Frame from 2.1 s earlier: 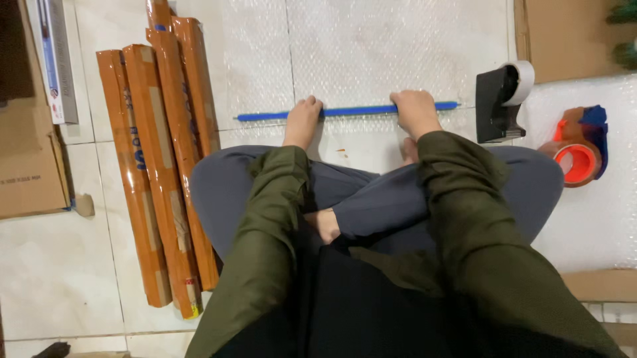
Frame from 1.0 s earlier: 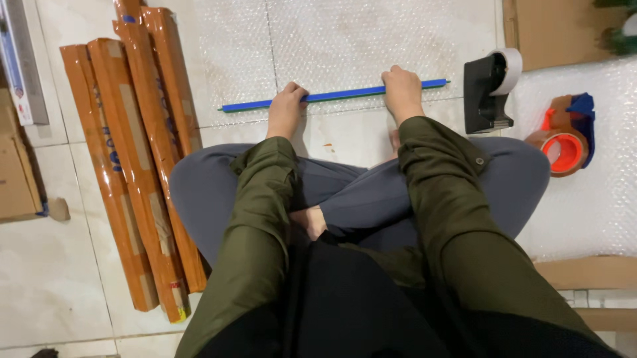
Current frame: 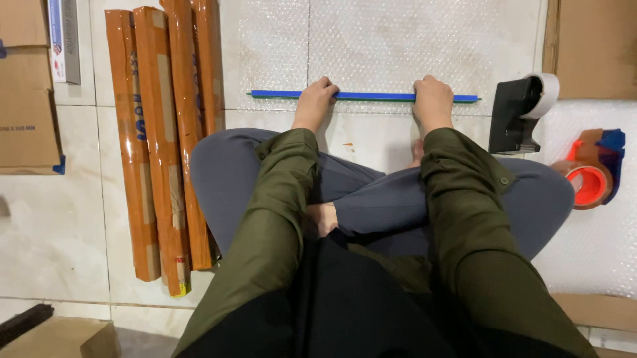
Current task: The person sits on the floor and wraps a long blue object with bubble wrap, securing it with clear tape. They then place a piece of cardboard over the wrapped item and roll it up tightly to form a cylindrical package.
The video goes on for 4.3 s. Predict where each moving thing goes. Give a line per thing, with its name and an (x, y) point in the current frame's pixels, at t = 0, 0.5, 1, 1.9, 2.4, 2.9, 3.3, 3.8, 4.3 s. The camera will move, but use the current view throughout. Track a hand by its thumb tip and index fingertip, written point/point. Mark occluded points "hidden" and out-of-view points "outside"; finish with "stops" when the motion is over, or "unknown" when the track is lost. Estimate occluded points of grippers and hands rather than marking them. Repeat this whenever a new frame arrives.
clear bubble wrap sheet: (366, 55) (366, 55) (367, 53) (365, 53) (366, 51) (364, 44) (365, 45) (365, 41) (366, 39)
left hand: (335, 102)/(336, 94) (334, 104)/(337, 94) (347, 122)/(347, 108) (343, 94)/(341, 94) (345, 94)/(341, 91) (267, 89)/(269, 91) (320, 112)/(321, 90) (309, 90)/(309, 92) (311, 91)/(312, 91)
right hand: (426, 98)/(418, 96) (426, 95)/(419, 95) (408, 98)/(401, 89) (389, 102)/(389, 98) (392, 94)/(391, 96) (394, 93)/(390, 96) (395, 92)/(390, 96) (406, 96)/(405, 97) (433, 91)/(432, 97)

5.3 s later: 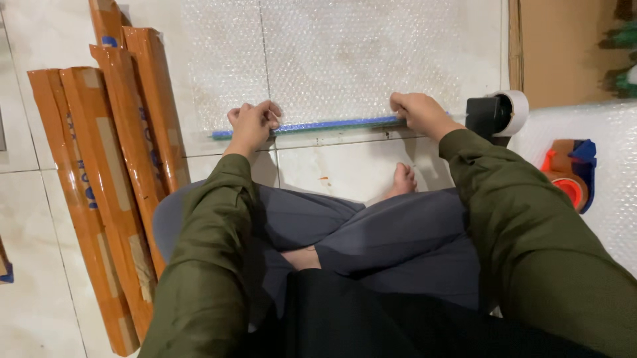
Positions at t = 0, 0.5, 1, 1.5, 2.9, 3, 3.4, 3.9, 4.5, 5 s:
left hand: (277, 124)/(278, 119) (277, 126)/(280, 133) (279, 132)/(282, 133) (278, 133)/(281, 129) (279, 127)/(281, 122) (279, 127)/(280, 118) (278, 125)/(276, 121) stops
right hand: (399, 115)/(397, 112) (401, 115)/(398, 121) (401, 112)/(398, 117) (399, 128)/(401, 128) (396, 121)/(399, 110) (397, 121)/(400, 111) (397, 118)/(400, 112) (398, 118)/(403, 113) (400, 116)/(407, 110) (398, 112)/(406, 110)

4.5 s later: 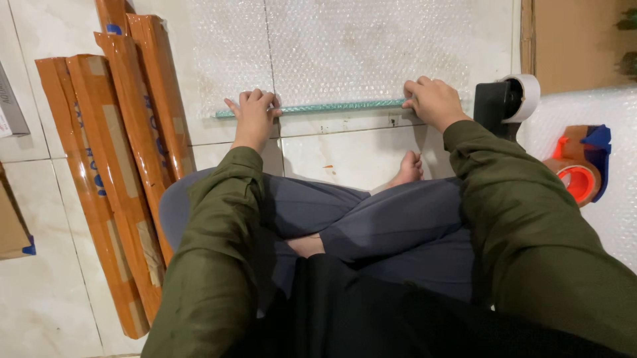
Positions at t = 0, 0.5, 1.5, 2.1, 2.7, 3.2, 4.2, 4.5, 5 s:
left hand: (280, 111)/(275, 109) (279, 107)/(274, 108) (263, 109)/(254, 105) (284, 111)/(284, 106) (282, 101)/(283, 100) (320, 111)/(327, 103) (339, 86)/(322, 57) (340, 84)/(320, 51) (340, 81)/(318, 47)
right hand: (404, 104)/(411, 97) (402, 99)/(410, 97) (406, 94)/(412, 95) (408, 90)/(404, 95) (405, 98)/(404, 94) (403, 101)/(401, 99) (420, 87)/(447, 94) (441, 87)/(433, 85) (341, 104)/(341, 95)

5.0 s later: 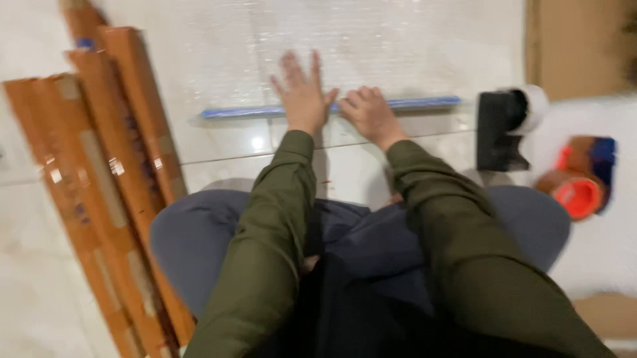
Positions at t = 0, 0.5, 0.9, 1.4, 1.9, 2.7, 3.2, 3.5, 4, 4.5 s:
long blue and green rod: (331, 107) (332, 106) (332, 113) (333, 116) (332, 101) (329, 97) (328, 90) (325, 111) (330, 130) (331, 124)
clear bubble wrap sheet: (326, 57) (325, 59) (329, 60) (327, 61) (325, 45) (323, 37) (322, 33) (318, 51) (323, 73) (322, 70)
left hand: (338, 87)/(314, 51) (226, 130)/(216, 111) (337, 126)/(333, 110) (337, 104)/(328, 102) (340, 74)/(329, 39) (337, 64)/(328, 34) (311, 101)/(304, 85) (255, 130)/(251, 110) (334, 128)/(331, 124) (332, 113)/(326, 88)
right hand: (339, 112)/(340, 103) (341, 112)/(347, 100) (338, 118)/(345, 108) (338, 114)/(338, 95) (335, 80)/(327, 51) (341, 97)/(340, 93) (340, 91)/(343, 86) (338, 112)/(339, 107) (340, 125)/(339, 123) (336, 113)/(326, 88)

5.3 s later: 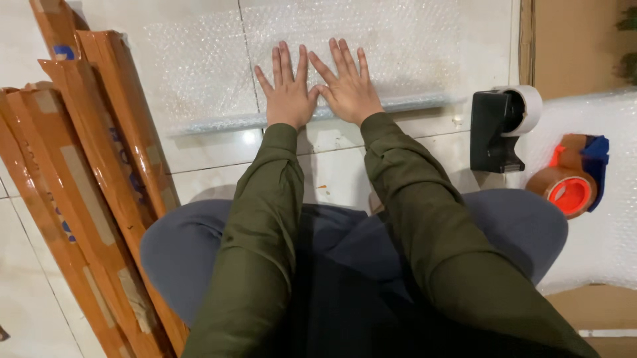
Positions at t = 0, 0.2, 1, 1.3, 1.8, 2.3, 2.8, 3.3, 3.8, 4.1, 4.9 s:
long blue and green rod: (318, 114) (318, 113) (315, 106) (313, 127) (318, 123) (314, 107) (309, 101) (310, 103) (313, 104) (314, 104) (313, 96)
clear bubble wrap sheet: (309, 66) (310, 64) (309, 63) (310, 84) (315, 88) (310, 79) (307, 80) (308, 85) (311, 84) stops
left hand: (321, 84)/(303, 47) (323, 81)/(303, 45) (186, 126)/(191, 108) (302, 136)/(297, 116) (307, 106)/(301, 81) (311, 76)/(293, 36) (186, 118)/(186, 107) (284, 104)/(277, 103) (298, 107)/(302, 100) (325, 99)/(318, 100) (320, 77)/(313, 58)
right hand: (315, 85)/(309, 53) (315, 81)/(309, 49) (314, 104)/(317, 102) (317, 126)/(317, 123) (312, 111)/(302, 81) (326, 109)/(314, 100) (316, 106)/(310, 97) (318, 107)/(312, 100) (357, 104)/(362, 100) (362, 96)/(361, 98) (334, 90)/(322, 90)

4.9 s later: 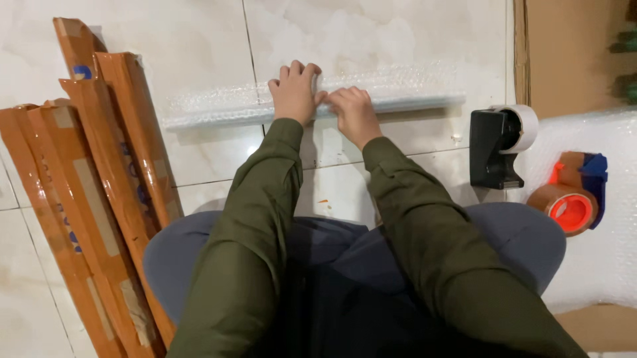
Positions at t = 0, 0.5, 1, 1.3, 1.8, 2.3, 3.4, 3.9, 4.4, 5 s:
long blue and green rod: (317, 111) (320, 117) (318, 117) (320, 118) (323, 122) stops
clear bubble wrap sheet: (317, 102) (320, 112) (318, 115) (320, 117) (323, 122) stops
black tape dispenser with clear tape: (499, 147) (499, 147) (499, 147) (499, 147) (499, 147) (499, 147) (503, 80) (505, 84) stops
left hand: (324, 93)/(317, 76) (320, 101)/(321, 96) (323, 112)/(322, 111) (321, 119)/(324, 114) (326, 126)/(326, 121) (332, 119)/(334, 118) stops
right hand: (337, 106)/(326, 106) (329, 113)/(331, 109) (332, 109)/(335, 106) (336, 113)/(339, 114) (338, 118)/(334, 122) (527, 185)/(535, 165) (505, 125)/(509, 130) (506, 127)/(503, 133) (505, 132)/(506, 133) (497, 137)/(495, 140)

